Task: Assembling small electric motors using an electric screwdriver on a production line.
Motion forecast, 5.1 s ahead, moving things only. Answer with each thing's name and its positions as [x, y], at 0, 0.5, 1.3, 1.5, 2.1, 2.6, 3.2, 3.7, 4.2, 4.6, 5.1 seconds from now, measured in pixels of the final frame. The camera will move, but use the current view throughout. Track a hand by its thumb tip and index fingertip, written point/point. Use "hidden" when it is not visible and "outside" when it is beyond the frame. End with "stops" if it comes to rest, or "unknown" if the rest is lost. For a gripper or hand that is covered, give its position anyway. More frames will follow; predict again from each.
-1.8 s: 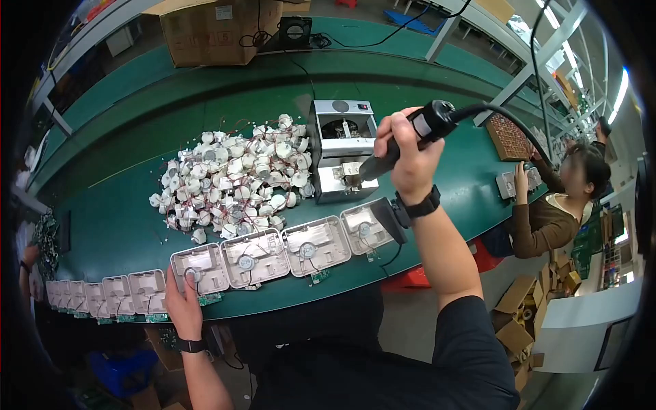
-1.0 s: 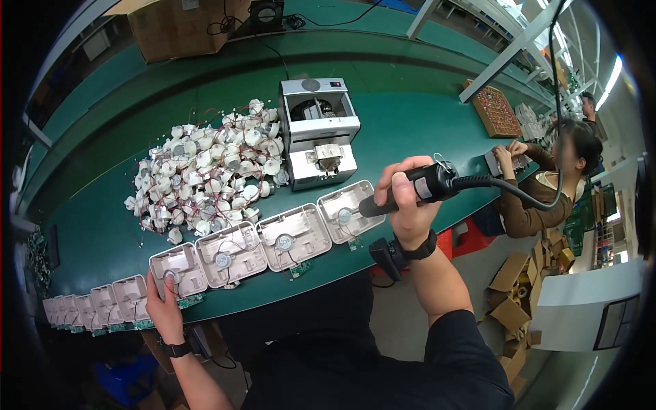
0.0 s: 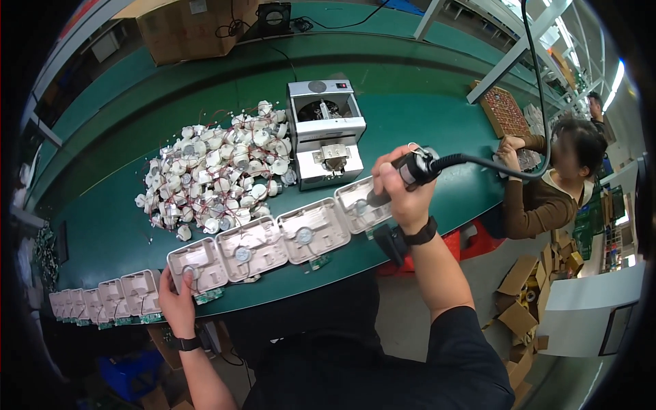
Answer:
black electric screwdriver: [405, 174] [396, 121] [402, 179] [399, 178] [382, 125] [365, 203] [371, 192] [395, 140] [378, 203] [371, 199] [384, 134]
white plastic housing: [197, 266] [203, 265] [204, 267] [202, 265] [206, 264] [206, 264] [217, 267] [238, 263] [239, 264] [239, 263] [263, 257]
white plastic housing: [251, 248] [251, 248] [251, 248] [251, 248] [251, 248] [251, 248] [259, 249] [283, 240] [284, 240] [284, 240] [307, 234]
white plastic housing: [314, 230] [314, 230] [314, 230] [314, 230] [314, 230] [314, 230] [313, 229] [338, 218] [333, 220] [333, 220] [355, 210]
left hand: [185, 271]/[171, 264] [191, 272]/[177, 263] [192, 272]/[179, 265] [192, 273]/[178, 265] [194, 271]/[179, 262] [195, 271]/[182, 264] [207, 276]/[193, 269] [228, 272]/[203, 258] [229, 273]/[205, 258] [229, 272]/[204, 256] [256, 268]/[227, 250]
right hand: [385, 166]/[392, 160] [379, 97]/[378, 100] [392, 163]/[394, 155] [388, 164]/[390, 159] [366, 103]/[368, 101] [343, 198]/[348, 182] [348, 187]/[351, 171] [379, 113]/[379, 110] [354, 198]/[362, 181] [345, 194]/[354, 179] [365, 106]/[368, 98]

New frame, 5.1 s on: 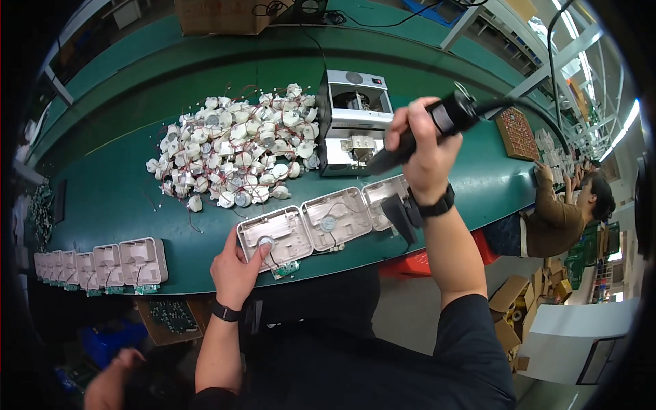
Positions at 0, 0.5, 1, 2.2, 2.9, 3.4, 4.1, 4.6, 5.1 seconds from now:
black electric screwdriver: [422, 135] [397, 205] [391, 200] [396, 207] [423, 147] [379, 202] [375, 204] [430, 131] [377, 202]
white plastic housing: [275, 238] [277, 239] [277, 238] [302, 233] [327, 219] stops
white plastic housing: [336, 217] [332, 218] [332, 218] [332, 218] [379, 210] hidden hidden [380, 205] [380, 205]
white plastic housing: [386, 200] hidden hidden hidden hidden [423, 196] stops
white plastic housing: [385, 192] [385, 192] [385, 192] [385, 192] [456, 188] stops
left hand: [267, 248]/[237, 227] [271, 247]/[243, 225] [270, 247]/[243, 224] [296, 242]/[264, 219] [320, 226]/[294, 200] [322, 226]/[295, 201] stops
right hand: [411, 107]/[413, 101] [372, 202]/[380, 182] [367, 195]/[373, 180] [373, 204]/[381, 186] [415, 124]/[413, 118] [350, 200]/[360, 182] [337, 209]/[350, 186] [428, 105]/[426, 100] [346, 203]/[349, 177]

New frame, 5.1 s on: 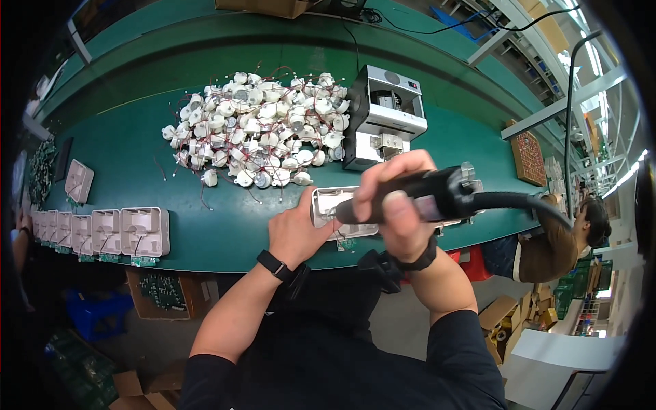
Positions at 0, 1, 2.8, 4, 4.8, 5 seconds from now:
black electric screwdriver: [405, 200] [373, 194] [445, 137] stops
white plastic housing: [341, 210] [336, 208] [323, 205] [323, 205] [464, 199] [465, 201]
white plastic housing: [409, 203] [409, 203] [409, 203] [409, 203] [496, 205] [490, 206]
white plastic housing: [448, 201] [448, 201] [448, 201] [491, 214] [501, 189] [510, 186]
white plastic housing: [478, 193] [478, 193] [478, 193] [516, 212] [519, 185] [525, 185]
left hand: [340, 222]/[315, 190] [341, 221]/[316, 191] [83, 241]/[84, 234] [299, 239]/[299, 227] [442, 221]/[435, 196] [408, 228]/[403, 207]
right hand: [387, 195]/[389, 170] [341, 193]/[354, 169] [285, 236]/[287, 224] [498, 212]/[503, 211] [515, 193]/[516, 188] [511, 202]/[512, 197]

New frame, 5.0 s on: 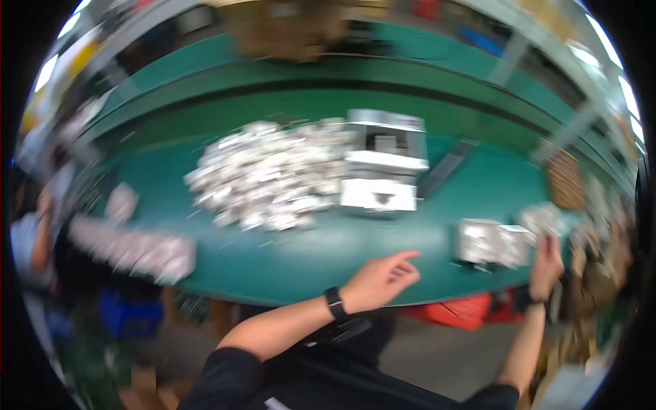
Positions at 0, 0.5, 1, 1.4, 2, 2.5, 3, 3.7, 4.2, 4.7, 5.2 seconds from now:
white plastic housing: [535, 220] [532, 234] [532, 234] [532, 234] [532, 234] [532, 234] [532, 234] hidden hidden hidden hidden
white plastic housing: [172, 257] [172, 257] [203, 263] [314, 279] [387, 261] stops
white plastic housing: [141, 252] [141, 252] [174, 256] [256, 271] [322, 262] stops
white plastic housing: hidden [126, 251] [149, 253] [206, 267] [262, 263] stops
white plastic housing: hidden [104, 244] [120, 245] [167, 252] [212, 252] stops
small white wired motor: hidden hidden hidden hidden hidden hidden [279, 207] [223, 114] [253, 214] [243, 280] [252, 271]
left hand: [407, 276]/[407, 253] [116, 240]/[110, 237] [133, 253]/[133, 251] [187, 262]/[185, 261] [249, 238]/[242, 229] [283, 228]/[260, 201] [281, 209]/[276, 196] [225, 77]/[242, 79] [241, 182]/[260, 181] [235, 261]/[245, 250] [259, 262]/[262, 248]
right hand: [539, 238]/[541, 232] [304, 303]/[304, 291] [234, 286]/[238, 260] [347, 284]/[358, 262] [349, 237]/[357, 222] [302, 225]/[323, 213] [296, 198]/[299, 204] [239, 65]/[243, 77] [248, 198]/[251, 175] [276, 218]/[282, 204] [273, 272]/[275, 254]

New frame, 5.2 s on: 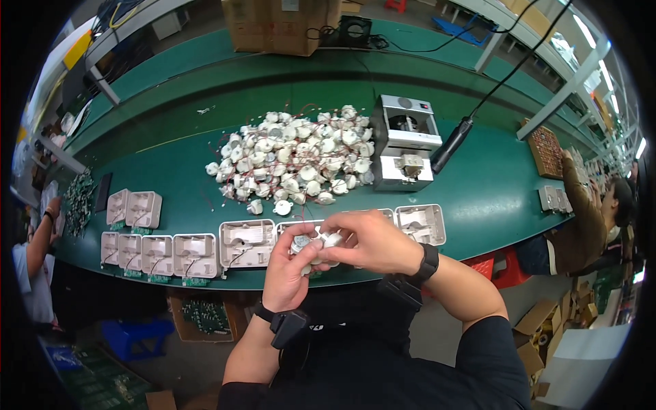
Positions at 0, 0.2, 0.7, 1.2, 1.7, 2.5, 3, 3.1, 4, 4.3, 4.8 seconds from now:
small white wired motor: [330, 240] [370, 215] [387, 265] [399, 278] [415, 230] stops
small white wired motor: hidden hidden [368, 292] [370, 309] [343, 286] [347, 281] [354, 280] [357, 283] [348, 265] [358, 237] [358, 236]
small white wired motor: hidden hidden hidden hidden [329, 273] [333, 272] [335, 273] [339, 275] [320, 298] [318, 307] [318, 295]
small white wired motor: [302, 251] [310, 252] [353, 289] [355, 302] hidden hidden hidden hidden [308, 319] [302, 325] [295, 308]
left hand: [310, 241]/[309, 227] [315, 235]/[319, 224] [364, 254]/[385, 270] [372, 276]/[386, 295] [342, 292]/[345, 262] [346, 288]/[348, 257] [352, 287]/[351, 253] [353, 287]/[353, 253] [320, 290]/[339, 286] [318, 310]/[328, 294] [316, 306]/[317, 274]
right hand: [330, 246]/[327, 230] [360, 235]/[356, 214] [383, 278]/[376, 256] [405, 284]/[410, 266] [415, 239]/[416, 226] [412, 237]/[416, 231] [387, 260]/[387, 251] [367, 270]/[363, 260] [358, 278]/[355, 263] [363, 247]/[360, 237] [371, 247]/[364, 237]

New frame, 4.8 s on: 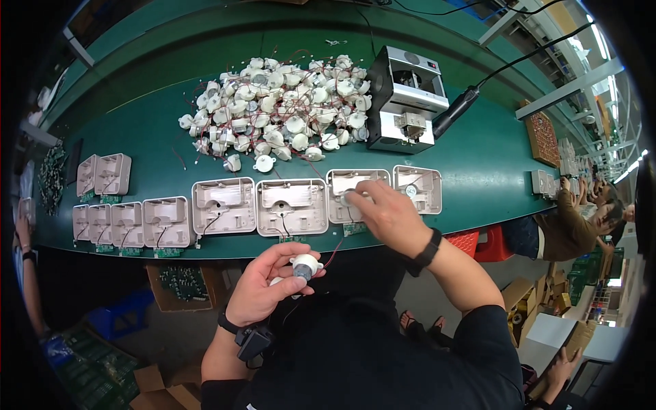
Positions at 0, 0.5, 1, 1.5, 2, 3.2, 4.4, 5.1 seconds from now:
small white wired motor: [304, 266] [304, 259] [299, 262] [282, 259] [283, 214] stops
small white wired motor: [279, 283] [280, 277] [274, 277] [262, 285] hidden [271, 282] [213, 215] [212, 207]
left hand: [303, 280]/[303, 242] [303, 271]/[300, 240] [306, 274]/[294, 249] [290, 266]/[267, 255] [281, 270]/[265, 244] [297, 287]/[263, 237] [219, 225]/[209, 209] [212, 222]/[208, 200]
right hand: [363, 212]/[356, 200] [325, 272]/[314, 246] [325, 269]/[313, 245] [294, 272]/[292, 247] [302, 219]/[296, 211] [286, 230]/[293, 226] [422, 209]/[427, 198] [455, 113]/[461, 124]

